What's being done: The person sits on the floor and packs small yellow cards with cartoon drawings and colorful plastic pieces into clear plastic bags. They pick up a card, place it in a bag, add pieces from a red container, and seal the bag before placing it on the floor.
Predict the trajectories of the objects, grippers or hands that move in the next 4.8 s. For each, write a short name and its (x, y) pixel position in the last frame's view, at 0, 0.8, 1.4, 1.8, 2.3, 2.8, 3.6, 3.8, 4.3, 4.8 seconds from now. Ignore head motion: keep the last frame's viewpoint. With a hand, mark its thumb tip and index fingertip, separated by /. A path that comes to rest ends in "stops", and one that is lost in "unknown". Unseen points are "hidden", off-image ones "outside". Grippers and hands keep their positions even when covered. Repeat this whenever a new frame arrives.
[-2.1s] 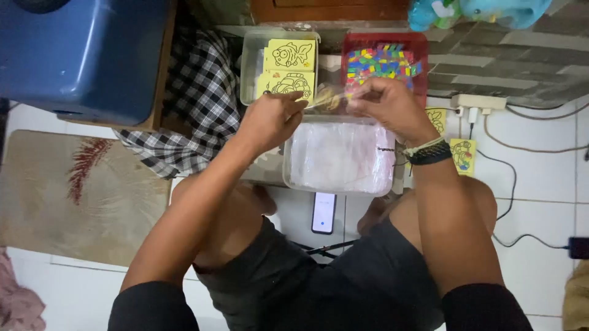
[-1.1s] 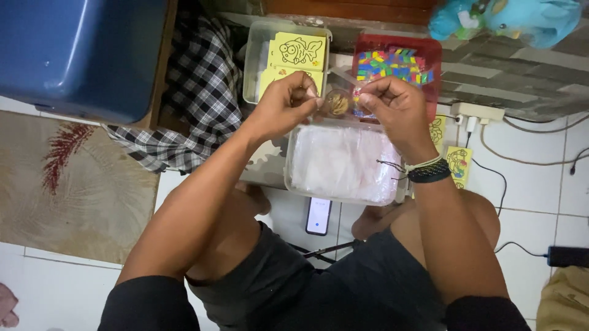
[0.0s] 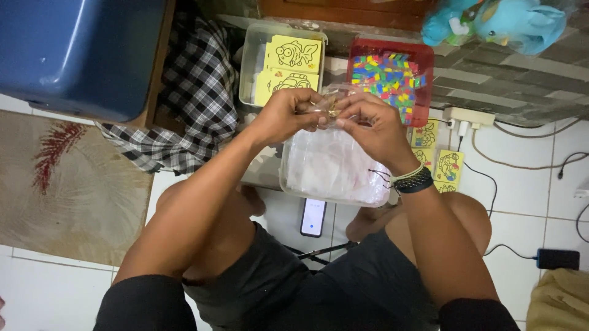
clear plastic bag: (333, 101) (274, 68) (269, 68) (274, 65) (269, 65) (310, 73) (332, 101) (329, 104) (323, 103) (323, 106)
yellow card with car drawing: (288, 86) (288, 86) (290, 94) (292, 92) (326, 84) (381, 70) (372, 42) (365, 45) (358, 52) (352, 72)
left hand: (321, 121)/(326, 103) (264, 81)/(264, 71) (258, 82)/(257, 72) (260, 80)/(259, 69) (260, 70)/(260, 61) (305, 88)/(306, 76) (320, 112)/(326, 101) (320, 112)/(326, 102) (321, 114)/(329, 102) (317, 115)/(325, 106)
right hand: (333, 123)/(336, 117) (302, 101)/(295, 88) (301, 103)/(304, 90) (298, 99)/(304, 91) (337, 68)/(331, 63) (404, 74)/(401, 63) (377, 72)/(416, 20) (373, 74)/(406, 23) (371, 75)/(394, 28) (373, 77)/(380, 40)

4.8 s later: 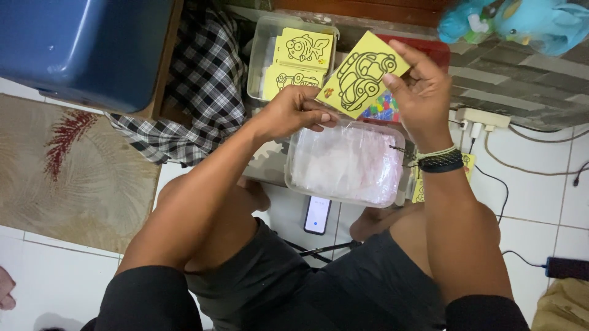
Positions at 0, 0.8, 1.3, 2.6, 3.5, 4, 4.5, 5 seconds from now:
clear plastic bag: (331, 109) (333, 102) (319, 114) (312, 85) (308, 83) (314, 92) (338, 106) (338, 115)
yellow card with car drawing: (363, 75) (329, 105) (311, 124) (306, 92) (302, 88) (309, 98) (327, 114) (328, 122)
small packet of colorful pieces: hidden hidden hidden hidden (426, 77) (418, 78) (390, 78) (363, 103)
left hand: (325, 118)/(333, 109) (324, 116)/(327, 112) (325, 117)/(329, 109) (297, 96)/(305, 85) (294, 92)/(300, 82) (302, 99)/(307, 93) (314, 118)/(320, 114) (315, 125)/(322, 121)
right hand: (384, 81)/(394, 42) (357, 96)/(356, 87) (336, 118)/(332, 107) (405, 100)/(402, 85) (436, 84)/(430, 63) (417, 81)/(424, 74) (397, 82)/(406, 76) (369, 105)/(368, 101)

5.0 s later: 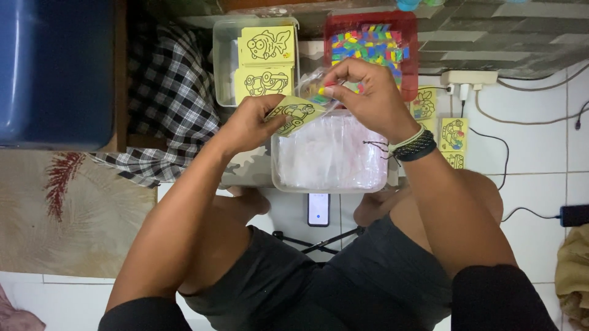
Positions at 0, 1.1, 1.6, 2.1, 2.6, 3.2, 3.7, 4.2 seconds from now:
clear plastic bag: (302, 107) (299, 114) (296, 106) (294, 84) (266, 77) (270, 80) (271, 80) (284, 87)
yellow card with car drawing: (294, 115) (293, 121) (290, 115) (289, 93) (262, 84) (267, 87) (268, 87) (280, 93)
small packet of colorful pieces: (323, 91) (298, 109) (297, 108) (294, 107) (274, 98) (277, 102) (278, 102) (290, 106)
left hand: (282, 121)/(289, 115) (292, 119)/(296, 113) (291, 112)/(298, 103) (277, 96)/(283, 86) (250, 84)/(257, 73) (255, 88)/(262, 81) (257, 88)/(262, 82) (269, 95)/(275, 88)
right hand: (329, 92)/(327, 87) (303, 104)/(307, 97) (311, 95)/(309, 92) (333, 67)/(327, 52) (321, 112)/(320, 105) (319, 105)/(314, 107) (321, 79)/(322, 84) (381, 50)/(390, 32)

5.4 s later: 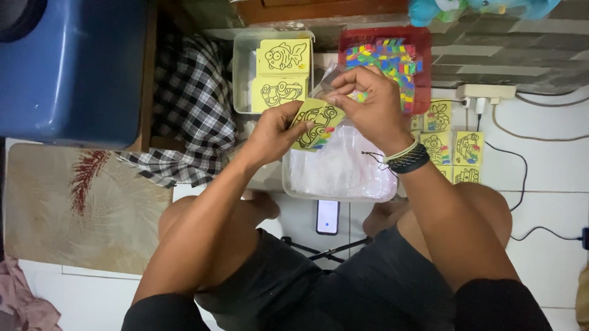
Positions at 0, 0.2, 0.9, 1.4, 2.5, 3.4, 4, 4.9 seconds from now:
clear plastic bag: (320, 116) (318, 116) (316, 106) (310, 108) (311, 106) (310, 97) (310, 104) (301, 93)
yellow card with car drawing: (316, 125) (313, 125) (309, 112) (306, 116) (309, 123) (307, 112) (311, 107) (301, 95)
small packet of colorful pieces: (323, 138) (321, 140) (317, 135) (314, 131) (322, 135) (319, 124) (326, 116) (319, 108)
left hand: (307, 127)/(315, 112) (308, 127)/(312, 112) (303, 119)/(307, 107) (310, 122)/(311, 93) (288, 99)/(289, 73) (298, 103)/(299, 77) (307, 100)/(306, 78) (288, 80)/(290, 67)
right hand: (330, 100)/(335, 88) (327, 98)/(331, 87) (334, 109)/(338, 99) (333, 109)/(336, 108) (338, 91)/(342, 108) (336, 101)/(351, 51) (339, 94)/(335, 79) (333, 74)/(328, 61)

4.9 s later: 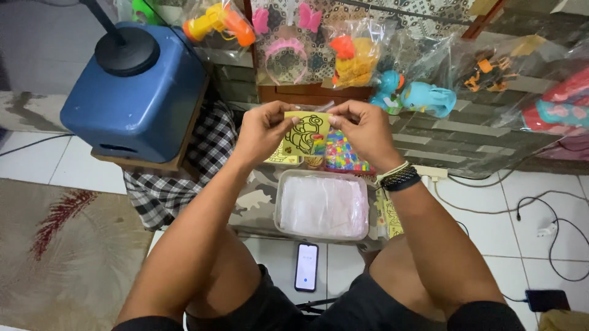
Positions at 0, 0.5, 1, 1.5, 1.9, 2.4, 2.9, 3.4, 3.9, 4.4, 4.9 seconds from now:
clear plastic bag: (306, 131) (306, 134) (306, 132) (309, 133) (315, 137) (331, 126) (387, 123) (441, 171) (421, 193) (405, 188) (405, 188)
yellow card with car drawing: (306, 133) (306, 135) (306, 133) (309, 133) (315, 137) (329, 126) (386, 123) (440, 171) (420, 192) (405, 188) (405, 188)
small packet of colorful pieces: (318, 144) (318, 145) (319, 143) (325, 144) (329, 145) (346, 133) (408, 124) (448, 173) (428, 195) (413, 191) (413, 191)
left hand: (299, 121)/(301, 113) (293, 121)/(296, 114) (291, 121)/(289, 116) (292, 125)/(288, 126) (297, 131)/(295, 128) (305, 129)/(302, 128) (300, 138)/(302, 131) (295, 148)/(299, 142) (295, 156)/(296, 152) (299, 170)/(303, 164) (305, 171)/(304, 167)
right hand: (331, 121)/(329, 113) (330, 121)/(328, 115) (328, 121)/(328, 117) (328, 130)/(329, 114) (332, 137)/(334, 132) (342, 131)/(344, 125) (396, 128)/(398, 133) (441, 200)/(445, 197) (418, 214)/(419, 210) (417, 212)/(414, 209) (405, 182)/(405, 180)

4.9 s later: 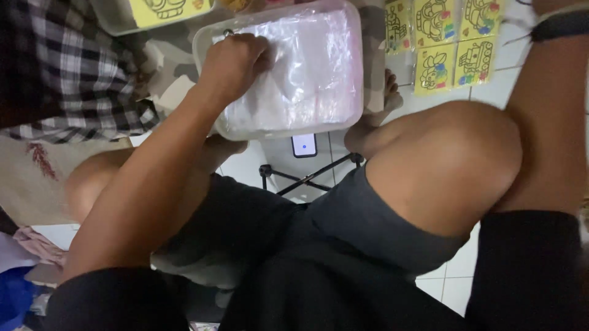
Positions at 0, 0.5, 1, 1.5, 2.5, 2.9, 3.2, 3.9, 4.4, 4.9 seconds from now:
clear plastic bag: hidden hidden (260, 74) (254, 39) (223, 1) (251, 9) (249, 23) (245, 10) outside (246, 10)
left hand: (265, 63)/(261, 57) (252, 79)/(253, 81) (235, 83)/(239, 81) (247, 82)/(247, 27) (235, 49)/(235, 29) (283, 53)/outside (247, 32)/outside (239, 43)/(244, 17) (240, 50)/(245, 26) (237, 47)/(231, 33)
right hand: (443, 10)/(442, 7) outside (280, 61)/(281, 60) (271, 13)/(270, 5) (250, 18)/outside outside outside (267, 48)/(263, 23) outside outside

